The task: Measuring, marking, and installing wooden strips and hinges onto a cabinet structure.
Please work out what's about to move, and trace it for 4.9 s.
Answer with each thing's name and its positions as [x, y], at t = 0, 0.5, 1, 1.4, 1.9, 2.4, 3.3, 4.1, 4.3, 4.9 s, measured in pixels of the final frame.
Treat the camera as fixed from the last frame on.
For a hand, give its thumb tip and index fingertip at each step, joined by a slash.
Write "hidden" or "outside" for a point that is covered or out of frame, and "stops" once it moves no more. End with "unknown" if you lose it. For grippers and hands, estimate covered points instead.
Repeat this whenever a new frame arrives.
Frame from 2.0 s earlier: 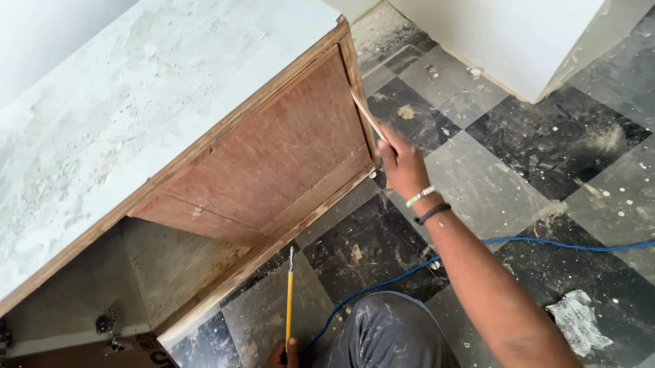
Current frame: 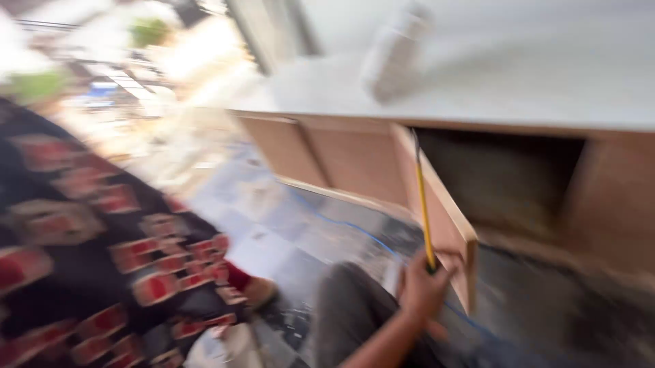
yellow screwdriver with green handle: [424, 204] [548, 175] [553, 163] [535, 194] [555, 367] outside outside outside outside [538, 352]
hinged plywood cabinet door: [440, 220] [477, 182] [469, 167] [472, 170] [478, 176] stops
left hand: [453, 268]/[448, 256] [537, 226]/[535, 203] [547, 218]/[529, 176] [518, 246]/[518, 226] [504, 359]/[507, 358] outside outside outside/[507, 367] outside/[506, 367] [501, 354]/[504, 348]

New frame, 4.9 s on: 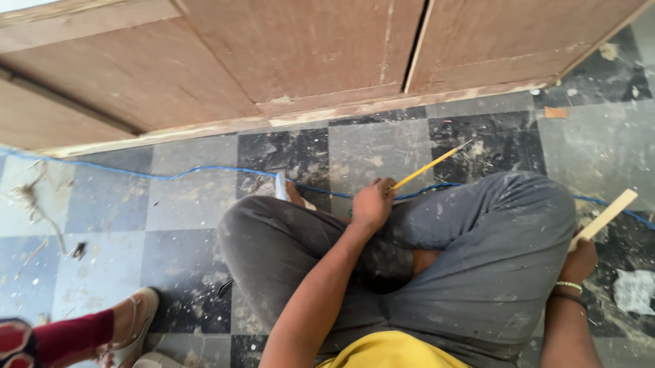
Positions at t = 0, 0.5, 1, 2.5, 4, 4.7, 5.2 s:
thin pale wooden strip: [602, 221] [579, 25] [570, 12] hidden outside outside outside
left hand: [397, 192]/[396, 186] [398, 183]/[398, 174] [469, 22]/outside [451, 23]/outside outside outside outside
right hand: [576, 237]/[572, 235] [604, 31]/[598, 25] [553, 24]/[557, 13] outside outside outside outside

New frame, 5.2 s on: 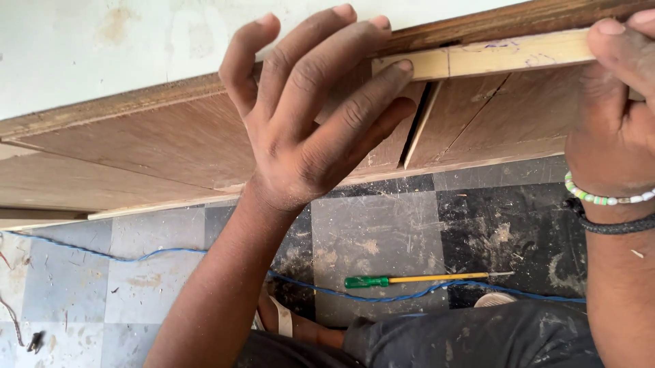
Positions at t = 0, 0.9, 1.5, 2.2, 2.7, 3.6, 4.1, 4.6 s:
thin pale wooden strip: [507, 54] [495, 66] [505, 57] [479, 59] [472, 62] [510, 63] stops
left hand: [406, 108]/[403, 60] [396, 85]/[404, 68] [433, 74]/[446, 58] [388, 72]/[379, 90] [368, 75]/[373, 81] [410, 81]/[414, 75] stops
right hand: [605, 78]/[597, 56] [550, 74]/[554, 56] [550, 53]/[551, 49] [548, 40]/[566, 33] [565, 43]/[594, 25] [562, 47]/[562, 48] [561, 48]/[567, 45] outside

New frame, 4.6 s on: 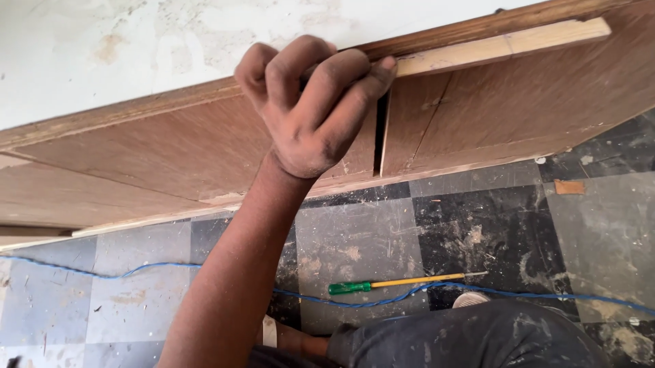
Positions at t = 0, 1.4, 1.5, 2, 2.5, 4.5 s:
thin pale wooden strip: [476, 51] [494, 51] [493, 52] [485, 51] [478, 57] [401, 268]
red pen: hidden [473, 146] [459, 146] [449, 147] [454, 149] hidden
left hand: [382, 73]/[385, 64] [399, 73]/[400, 63] [397, 74]/[400, 63] [395, 74]/[398, 62] [393, 74]/[393, 65] [375, 271]/[378, 265]
right hand: [618, 202]/[624, 187] [477, 164]/[482, 122] [454, 161]/[458, 123] [447, 162]/[450, 123] [452, 163]/[453, 127] unknown

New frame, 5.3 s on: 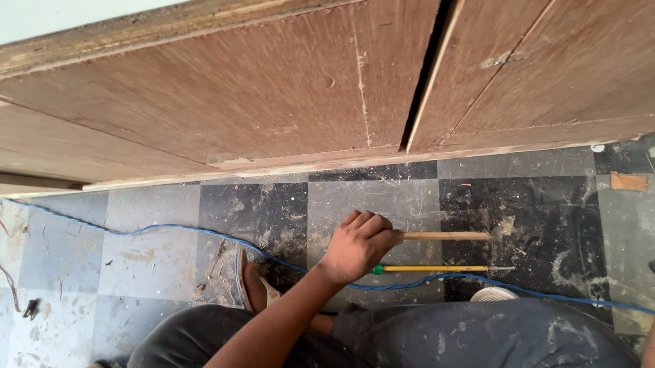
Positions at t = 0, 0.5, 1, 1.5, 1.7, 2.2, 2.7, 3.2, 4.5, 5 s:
thin pale wooden strip: [425, 236] [423, 219] [401, 216] [424, 191] [452, 178] [580, 216] [507, 233] [518, 189] [513, 39] [532, 9]
red pen: hidden outside [397, 207] [449, 178] [484, 173] [635, 211] [549, 203] [584, 260] hidden hidden
left hand: [397, 242]/[398, 236] [392, 230]/[392, 221] [375, 221]/[372, 212] [389, 245]/[382, 223] [411, 251]/[400, 214] [496, 275]/[499, 257] [469, 245]/[448, 163] [434, 188]/[425, 135] [397, 58]/[400, 53] [397, 38]/[423, 1]

